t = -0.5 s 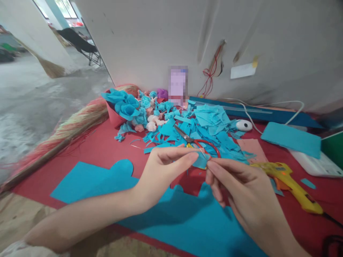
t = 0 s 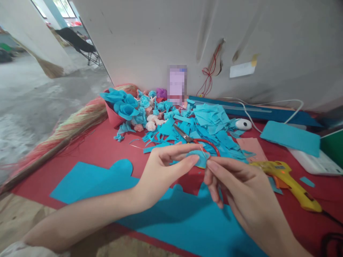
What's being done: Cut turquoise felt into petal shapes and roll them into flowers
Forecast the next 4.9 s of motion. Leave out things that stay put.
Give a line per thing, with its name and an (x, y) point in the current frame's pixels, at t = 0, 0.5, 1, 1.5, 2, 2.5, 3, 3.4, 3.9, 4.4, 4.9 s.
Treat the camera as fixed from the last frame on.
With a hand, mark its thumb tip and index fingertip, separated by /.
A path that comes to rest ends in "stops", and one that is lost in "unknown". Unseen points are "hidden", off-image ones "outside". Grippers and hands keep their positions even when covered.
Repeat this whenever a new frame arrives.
small turquoise felt petal with thin stick: (200, 158) (202, 159) (202, 162) (200, 164) (199, 164) (198, 164) (196, 163) (198, 166) (199, 168) (198, 167) (197, 162)
left hand: (201, 157)/(204, 148) (201, 160)/(207, 149) (200, 157)/(207, 154) (200, 156)/(202, 156) (198, 156)/(198, 156) (198, 156)/(197, 156) (196, 154)/(195, 154) (199, 160)/(197, 159) (200, 161)/(199, 161) (200, 159)/(199, 160) (197, 155)/(195, 154)
right hand: (207, 162)/(205, 177) (207, 163)/(207, 180) (206, 168)/(206, 178) (202, 166)/(201, 176) (199, 167)/(198, 177) (199, 167)/(198, 177) (203, 163)/(205, 161) (204, 165)/(207, 166) (203, 161)/(207, 168) (204, 159)/(209, 166) (209, 158)/(210, 167)

